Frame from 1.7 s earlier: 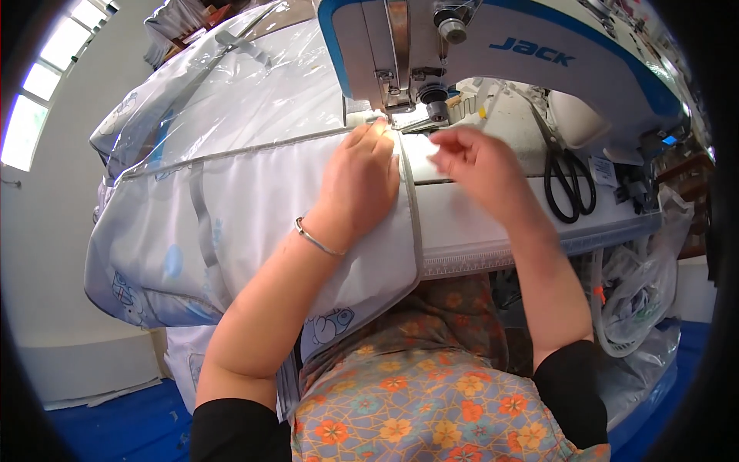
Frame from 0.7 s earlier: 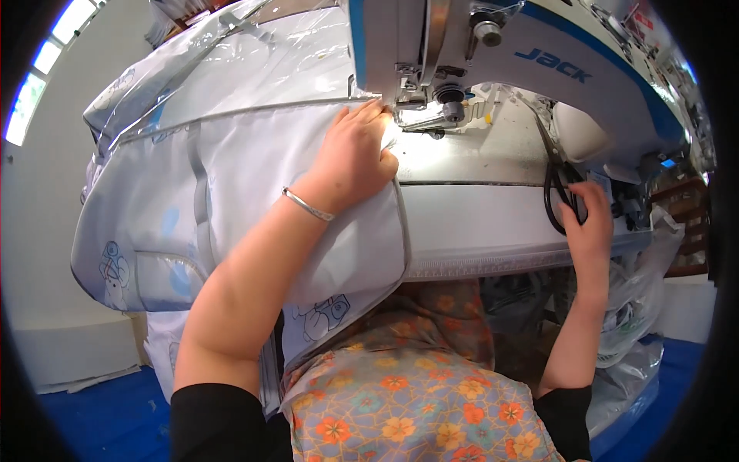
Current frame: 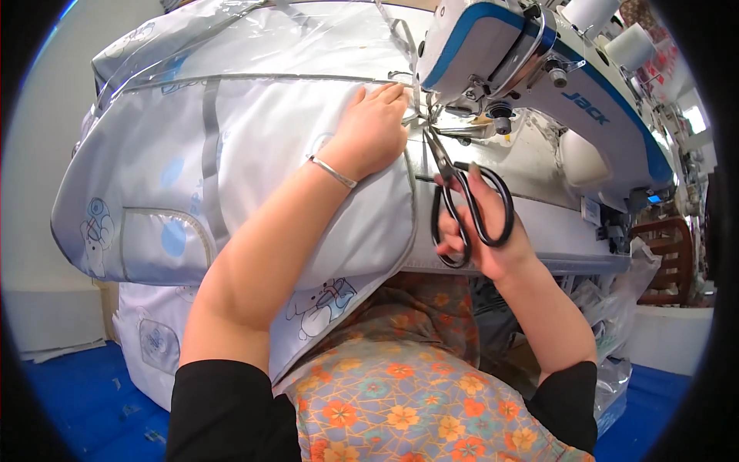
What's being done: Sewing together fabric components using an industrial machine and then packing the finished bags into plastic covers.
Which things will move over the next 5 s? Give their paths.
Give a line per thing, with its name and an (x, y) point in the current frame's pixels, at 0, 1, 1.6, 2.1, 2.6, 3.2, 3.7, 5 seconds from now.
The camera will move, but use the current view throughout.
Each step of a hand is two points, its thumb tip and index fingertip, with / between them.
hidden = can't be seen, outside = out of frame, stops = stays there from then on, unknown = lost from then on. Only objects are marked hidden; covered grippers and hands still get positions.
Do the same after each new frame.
black scissors: (458, 191) (563, 232) stops
grey-trimmed fabric cover with plastic layer: (242, 162) (246, 176) (197, 126) outside hidden hidden hidden hidden
bear-print fabric panel with pocket: (156, 335) (156, 335) (156, 335) (156, 335) (189, 334) (172, 339) (124, 251) (231, 199)
left hand: (395, 126)/(403, 96) (82, 223)/(58, 207) unknown
right hand: (479, 164)/(437, 186) (450, 268)/(425, 245) (363, 249)/(341, 236) (318, 29)/(327, 12) (361, 271)/(292, 244) (368, 269)/(300, 239) (291, 259)/(289, 235) (541, 394)/(541, 390)

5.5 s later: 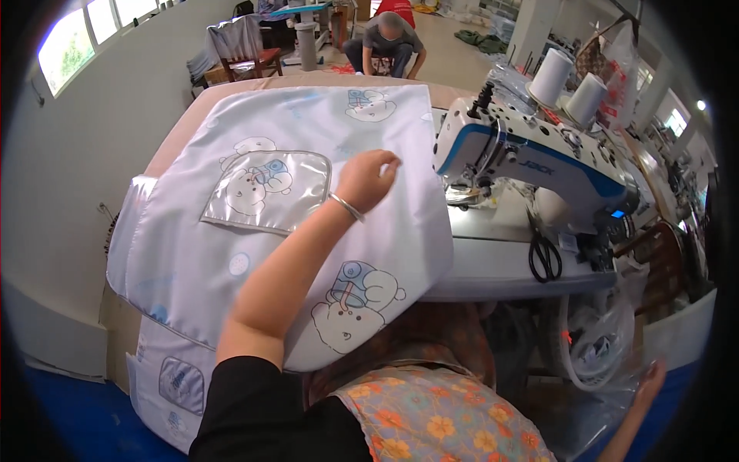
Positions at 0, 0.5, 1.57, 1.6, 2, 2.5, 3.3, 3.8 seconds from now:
bear-print fabric panel with pocket: (289, 214) (289, 214) (289, 214) (289, 214) (289, 214) (289, 214) (289, 214) (271, 279)
clear plastic sheet: (595, 416) (572, 358) (244, 372) (244, 374) (241, 390) (239, 363) (256, 355) (280, 334)
left hand: (397, 172)/(399, 166) (590, 227)/(590, 114) (73, 278)/(72, 233) (66, 274)/(67, 224) (23, 234)/(30, 174) (64, 233)/(66, 233) (120, 298)/(121, 289) (248, 249)/(245, 225)

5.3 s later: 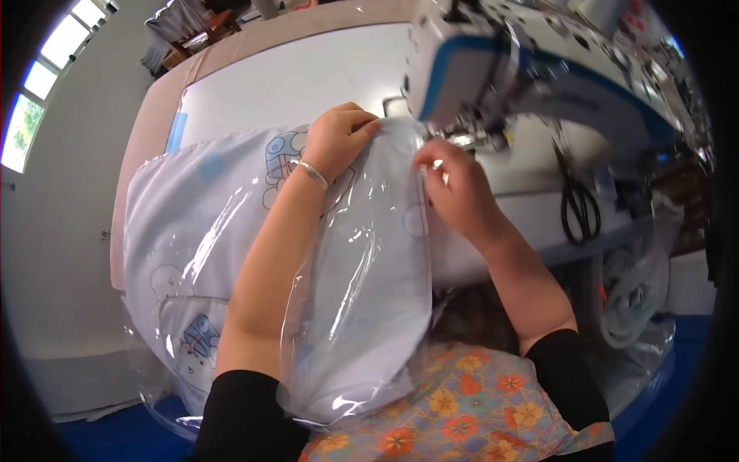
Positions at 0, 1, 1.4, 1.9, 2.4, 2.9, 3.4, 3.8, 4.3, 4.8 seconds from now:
bear-print fabric panel with pocket: (266, 254) (286, 250) (300, 232) (280, 266) (281, 263) (281, 258) (283, 249) (279, 251) (285, 243) (293, 217)
clear plastic sheet: (329, 271) (336, 269) (341, 258) (337, 281) (343, 282) (350, 275) (359, 270) (350, 266) (339, 267) (333, 243)
left hand: (375, 124)/(372, 123) (353, 116)/(358, 108) (347, 89)/(355, 78) (388, 128)/(387, 125) (395, 115)/(389, 115) (409, 146)/(416, 126) (409, 133)/(408, 121) (399, 136)/(402, 124) (409, 160)/(416, 134) (412, 168)/(412, 142)
right hand: (431, 178)/(415, 165) (413, 163)/(405, 136) (378, 178)/(360, 156) (436, 180)/(422, 166) (420, 185)/(415, 177) (438, 219)/(424, 204) (446, 200)/(431, 190) (453, 248)/(440, 233) (447, 247)/(432, 238) (446, 210)/(429, 195)

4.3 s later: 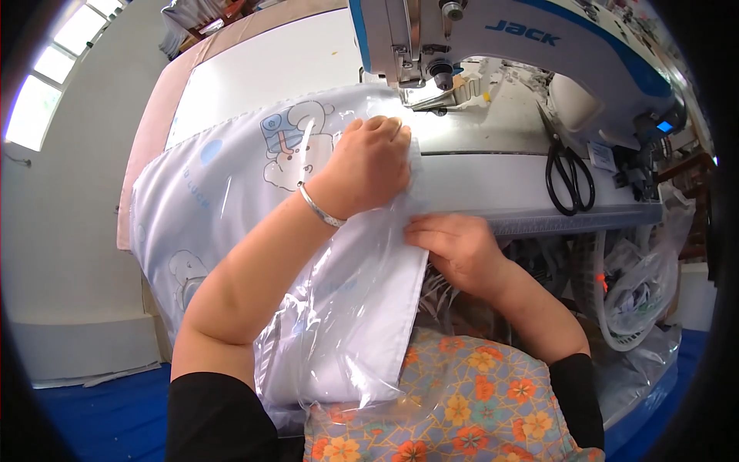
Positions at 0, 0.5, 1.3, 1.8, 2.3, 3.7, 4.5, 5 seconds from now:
bear-print fabric panel with pocket: (271, 237) (281, 213) (278, 193) (276, 184) (273, 178) (318, 171) (263, 185) (267, 187)
clear plastic sheet: (323, 260) (320, 236) (300, 187) (293, 183) (278, 177) (312, 166) (268, 189) (277, 203)
short grey strap: hidden hidden hidden hidden hidden (651, 273) (282, 158) (290, 143)
left hand: (398, 157)/(407, 130) (402, 164)/(404, 137) (417, 188)/(414, 144) (416, 180)/(418, 142) (407, 167)/(414, 132) (376, 202)/(393, 188) (376, 173)/(387, 170) (410, 131)/(405, 129)
right hand: (431, 247)/(413, 238) (433, 209)/(415, 193) (423, 258)/(402, 229) (412, 244)/(398, 223) (425, 243)/(405, 220) (652, 261)/(649, 257) (361, 210)/(355, 199) (378, 183)/(375, 145)

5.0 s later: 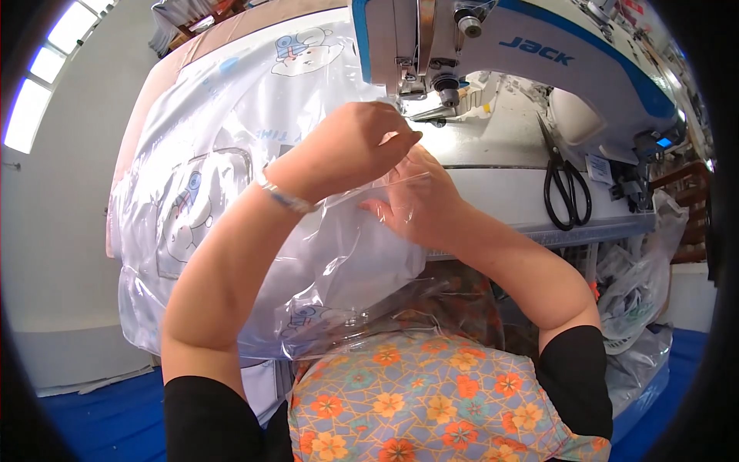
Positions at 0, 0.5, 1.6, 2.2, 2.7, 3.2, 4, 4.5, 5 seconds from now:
bear-print fabric panel with pocket: (260, 202) (268, 199) (267, 174) (269, 169) (277, 204) (271, 210) (269, 187) (259, 185) (261, 187)
clear plastic sheet: (271, 219) (274, 204) (267, 179) (276, 174) (284, 207) (277, 217) (275, 192) (261, 203) (262, 196)
short grey strap: (284, 154) (292, 72) stops
left hand: (412, 147)/(405, 143) (396, 165)/(410, 140) (328, 168)/(321, 128) (318, 126)/(326, 92) (335, 130)/(335, 103) (364, 282)/(378, 253) (378, 188)/(395, 178) (336, 332)/(340, 280) (381, 283)/(399, 223)
right hand: (375, 197)/(372, 158) (428, 260)/(407, 235) (443, 161)/(434, 138) (326, 175)/(307, 193) (362, 345)/(359, 324) (368, 347)/(365, 328) (387, 275)/(377, 272) (381, 283)/(367, 269) (375, 318)/(357, 307)

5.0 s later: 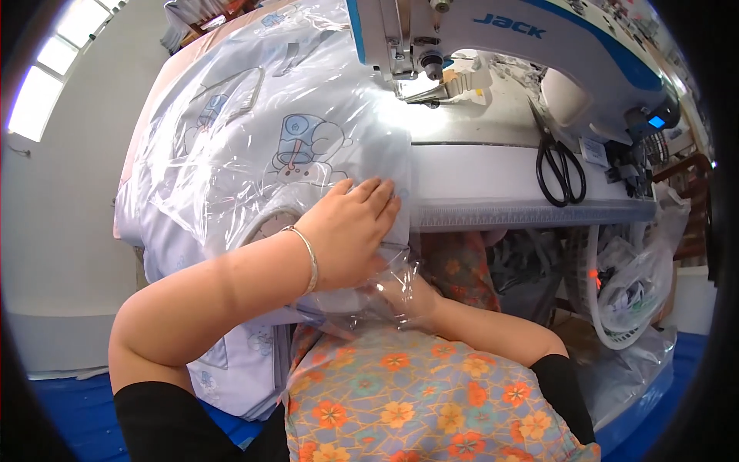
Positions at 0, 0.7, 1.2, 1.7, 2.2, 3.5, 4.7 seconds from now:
bear-print fabric panel with pocket: (266, 162) (272, 141) (281, 149) (283, 141) (285, 155) (276, 165) (285, 166)
clear plastic sheet: (266, 167) (273, 140) (276, 138) (274, 112) (269, 156) (264, 148) (270, 151)
left hand: (376, 254)/(394, 195) (386, 215)/(397, 162) (362, 232)/(399, 168) (352, 190)/(401, 149) (261, 219)/(234, 199) (388, 168)/(398, 159) (394, 145)/(409, 117)
right hand: (371, 294)/(354, 283) (355, 278)/(339, 268) (398, 289)/(383, 281) (388, 256)/(377, 252) (356, 269)/(342, 266) (362, 272)/(349, 268) (431, 224)/(420, 202)

